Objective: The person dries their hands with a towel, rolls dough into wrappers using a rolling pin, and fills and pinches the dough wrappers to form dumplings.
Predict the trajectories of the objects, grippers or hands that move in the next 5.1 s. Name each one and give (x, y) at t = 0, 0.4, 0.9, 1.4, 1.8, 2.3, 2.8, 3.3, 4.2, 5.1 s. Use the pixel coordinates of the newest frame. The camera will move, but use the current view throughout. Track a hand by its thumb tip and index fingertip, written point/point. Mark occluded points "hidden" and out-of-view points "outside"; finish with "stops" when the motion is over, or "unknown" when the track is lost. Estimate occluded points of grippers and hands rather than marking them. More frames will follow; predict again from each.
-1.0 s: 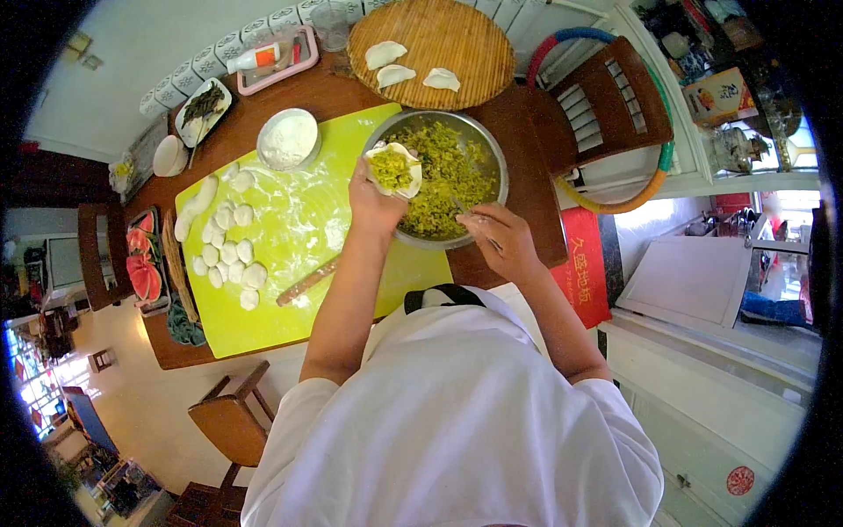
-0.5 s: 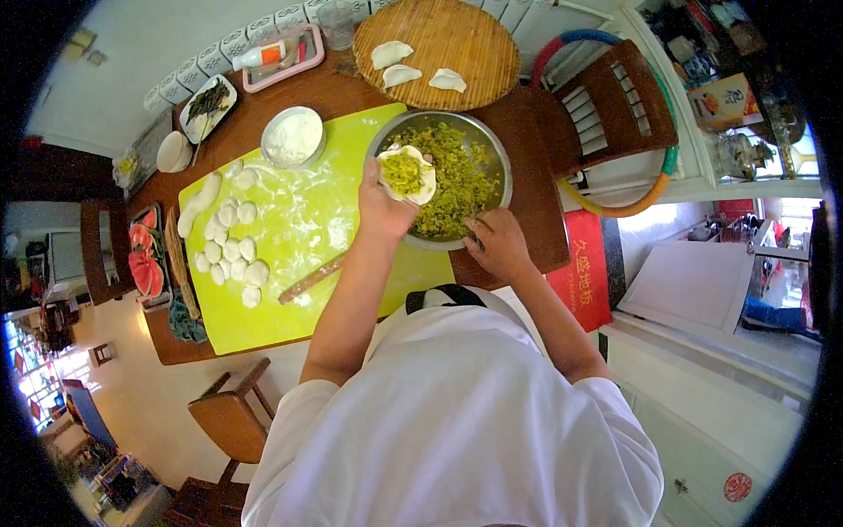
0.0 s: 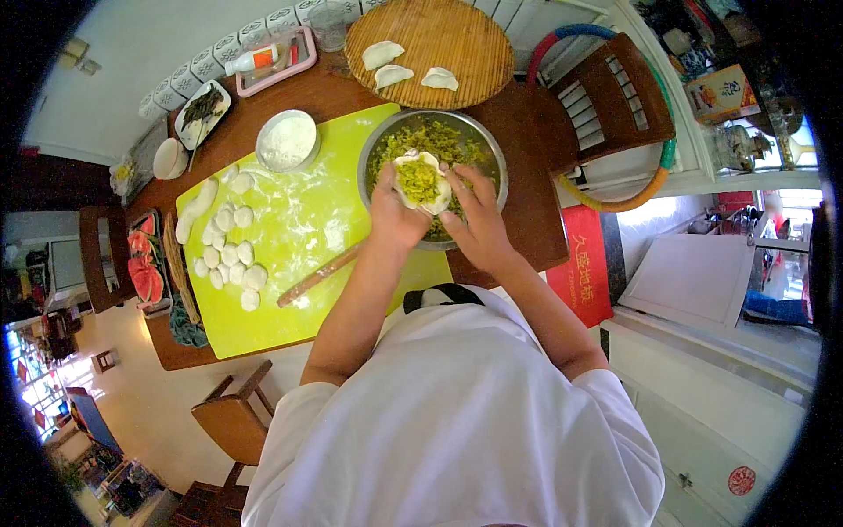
dumpling wrapper with green filling: (420, 182) (421, 186) (432, 194) (440, 205) (441, 207) (444, 207) (440, 205) (445, 214) (464, 186) (439, 200)
left hand: (387, 165)/(417, 153) (391, 166)/(419, 157) (418, 181)/(431, 172) (452, 219)/(446, 186) (451, 228)/(439, 174) (451, 230)/(444, 188) (448, 227)/(439, 177) (456, 237)/(448, 178) (466, 210)/(446, 159) (465, 225)/(436, 161)
right hand: (446, 213)/(455, 173) (453, 216)/(446, 203) (450, 211)/(454, 200) (450, 206)/(455, 194) (444, 203)/(452, 193) (445, 215)/(446, 198) (444, 227)/(454, 182) (434, 224)/(440, 170) (488, 174)/(460, 177) (467, 177)/(439, 190)

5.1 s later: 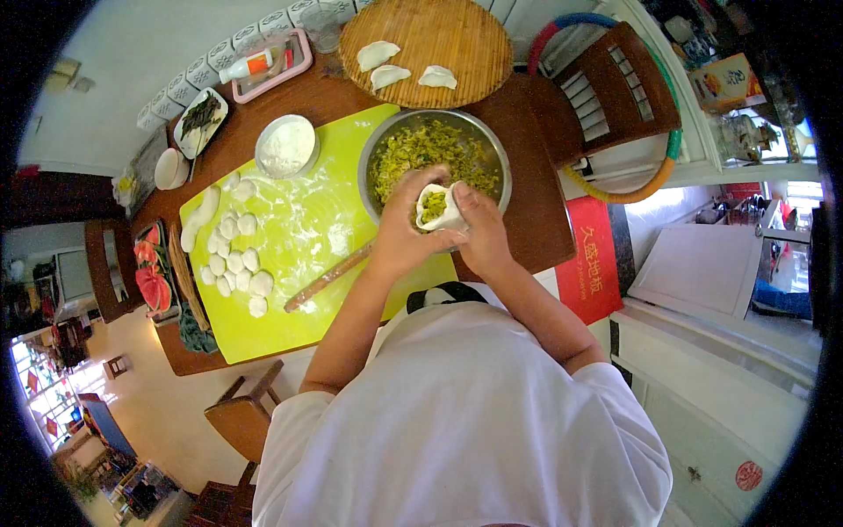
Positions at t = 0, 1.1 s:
left hand: (465, 232)/(433, 167) (472, 256)/(458, 186)

